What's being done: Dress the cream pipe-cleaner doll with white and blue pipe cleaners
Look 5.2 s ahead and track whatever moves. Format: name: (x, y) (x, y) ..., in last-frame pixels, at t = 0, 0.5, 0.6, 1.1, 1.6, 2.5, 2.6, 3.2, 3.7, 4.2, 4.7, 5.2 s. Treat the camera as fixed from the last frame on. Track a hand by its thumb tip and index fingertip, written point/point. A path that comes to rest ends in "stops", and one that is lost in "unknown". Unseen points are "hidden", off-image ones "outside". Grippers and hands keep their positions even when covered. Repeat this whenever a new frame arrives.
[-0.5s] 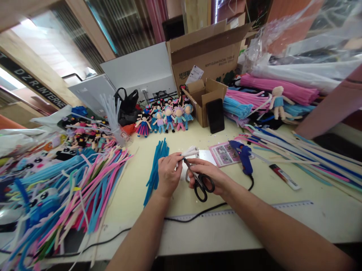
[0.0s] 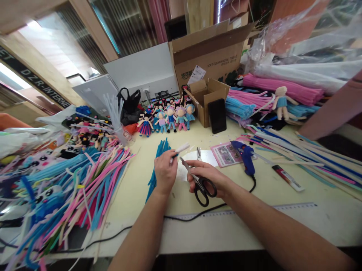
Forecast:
left hand: (176, 158)/(177, 154) (175, 156)/(171, 152) (176, 156)/(172, 153) (179, 157)/(176, 153) (179, 158)/(177, 153) (179, 160)/(180, 156) (179, 160)/(180, 156) (180, 159)/(181, 155) (182, 160)/(182, 154) (182, 160)/(182, 155) stops

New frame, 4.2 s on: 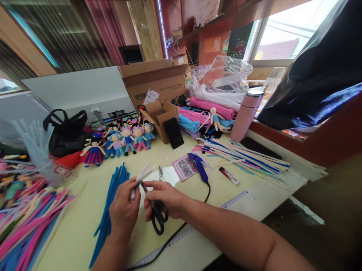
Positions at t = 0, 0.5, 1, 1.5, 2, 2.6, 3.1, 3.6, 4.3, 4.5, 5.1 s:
cream pipe-cleaner doll with blue top and white limbs: (137, 181) (137, 183) (138, 183) (138, 184) (131, 184) (130, 188) (132, 190) (134, 192) (131, 191) (133, 191) (146, 201)
black-handled scissors: (155, 208) (158, 209) (158, 211) (159, 213) (161, 208) (164, 206) (160, 193) (154, 191) (183, 185) (191, 188) (194, 182)
left hand: (138, 189)/(138, 182) (136, 189)/(139, 184) (137, 190)/(140, 184) (137, 190)/(140, 185) (129, 190)/(132, 184) (128, 187)/(125, 184) (130, 188)/(129, 183) (134, 189)/(131, 183) (129, 186)/(127, 182) (132, 186)/(129, 182) (148, 193)/(148, 185)
right hand: (144, 196)/(137, 187) (144, 197)/(138, 188) (143, 199)/(138, 187) (143, 202)/(139, 187) (143, 200)/(136, 189) (144, 197)/(139, 184) (149, 196)/(139, 186) (150, 196)/(140, 189) (167, 170)/(165, 164) (170, 169)/(168, 165) (150, 193)/(151, 197)

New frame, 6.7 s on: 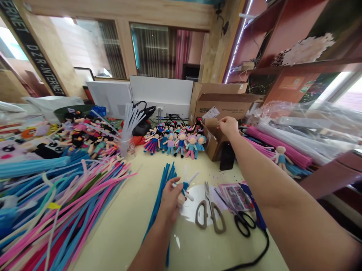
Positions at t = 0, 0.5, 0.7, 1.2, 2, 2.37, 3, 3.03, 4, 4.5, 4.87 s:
cream pipe-cleaner doll with blue top and white limbs: (185, 187) (186, 188) (186, 188) (186, 188) (186, 186) (192, 194) (203, 192) (203, 192) (207, 188) stops
left hand: (184, 182)/(179, 178) (185, 182)/(179, 178) (185, 183)/(179, 179) (185, 182)/(179, 179) (186, 183)/(180, 178) (195, 191)/(188, 183) (204, 188)/(200, 185) (204, 187)/(201, 185) (208, 195)/(206, 189) (207, 194)/(206, 192) (208, 196)/(207, 194)
right hand: (221, 124)/(217, 124) (218, 126)/(219, 127) (217, 131)/(215, 128) (218, 127)/(217, 128) (218, 127)/(218, 126) (192, 163)/(189, 157) (204, 198)/(200, 197) (205, 198)/(200, 197) (212, 194)/(208, 199) (210, 195)/(207, 202) (209, 195)/(208, 205)

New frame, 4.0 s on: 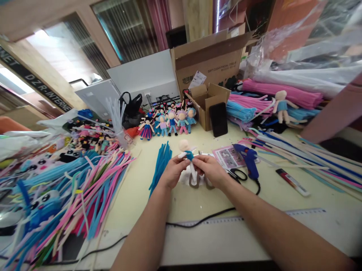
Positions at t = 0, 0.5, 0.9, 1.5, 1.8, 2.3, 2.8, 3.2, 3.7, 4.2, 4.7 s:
cream pipe-cleaner doll with blue top and white limbs: (189, 156) (189, 156) (189, 157) (189, 156) (189, 157) (183, 153) (182, 152) (181, 152) (187, 154) (192, 159) (188, 160)
left hand: (191, 161)/(191, 157) (189, 161)/(190, 159) (190, 162)/(190, 161) (191, 161)/(192, 160) (191, 161)/(193, 160) (186, 157)/(188, 155) (183, 155)/(185, 151) (183, 155)/(185, 151) (187, 158)/(190, 154) (195, 162)/(195, 163) (190, 163)/(188, 159)
right hand: (192, 160)/(191, 165) (190, 161)/(191, 168) (191, 161)/(192, 169) (192, 159)/(193, 170) (194, 156)/(194, 171) (196, 154)/(192, 162) (198, 154)/(204, 160) (198, 155)/(202, 160) (203, 150)/(201, 146) (196, 158)/(197, 160) (197, 157)/(196, 153)

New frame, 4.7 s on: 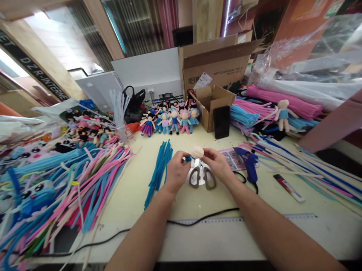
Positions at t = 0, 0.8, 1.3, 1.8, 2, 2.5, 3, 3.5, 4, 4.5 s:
cream pipe-cleaner doll with blue top and white limbs: (191, 159) (189, 155) (193, 157) (195, 158) (195, 159) (195, 160) stops
left hand: (192, 161)/(190, 158) (192, 158)/(189, 156) (195, 161)/(194, 159) (197, 164)/(195, 161) (197, 164)/(195, 162) (198, 166)/(197, 165) (198, 165)/(197, 167) stops
right hand: (199, 157)/(198, 152) (199, 157)/(195, 152) (197, 156)/(198, 157) (197, 158)/(202, 159) (197, 159)/(197, 156) (196, 160)/(194, 157) stops

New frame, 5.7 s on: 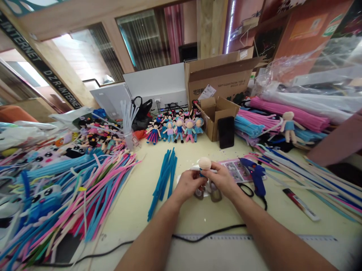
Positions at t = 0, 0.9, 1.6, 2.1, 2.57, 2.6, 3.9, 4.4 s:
cream pipe-cleaner doll with blue top and white limbs: (203, 172) (193, 163) (195, 164) (194, 164) (189, 159) (189, 159) (191, 164) (188, 158)
blue hot glue gun: (256, 172) (256, 172) (256, 171) (263, 167) (223, 159) (222, 159) (228, 161) (232, 158)
left hand: (206, 179)/(205, 181) (198, 169)/(197, 166) (200, 170)/(198, 167) (199, 169)/(198, 166) (192, 164)/(194, 163) (192, 163)/(194, 163) (190, 167)/(189, 164) (189, 162)/(190, 160)
right hand: (202, 171)/(200, 168) (207, 178)/(207, 178) (252, 176)/(255, 174) (252, 168)/(254, 174) (215, 162)/(214, 169) (214, 163)/(214, 169) (222, 164)/(220, 169) (227, 160)/(224, 165)

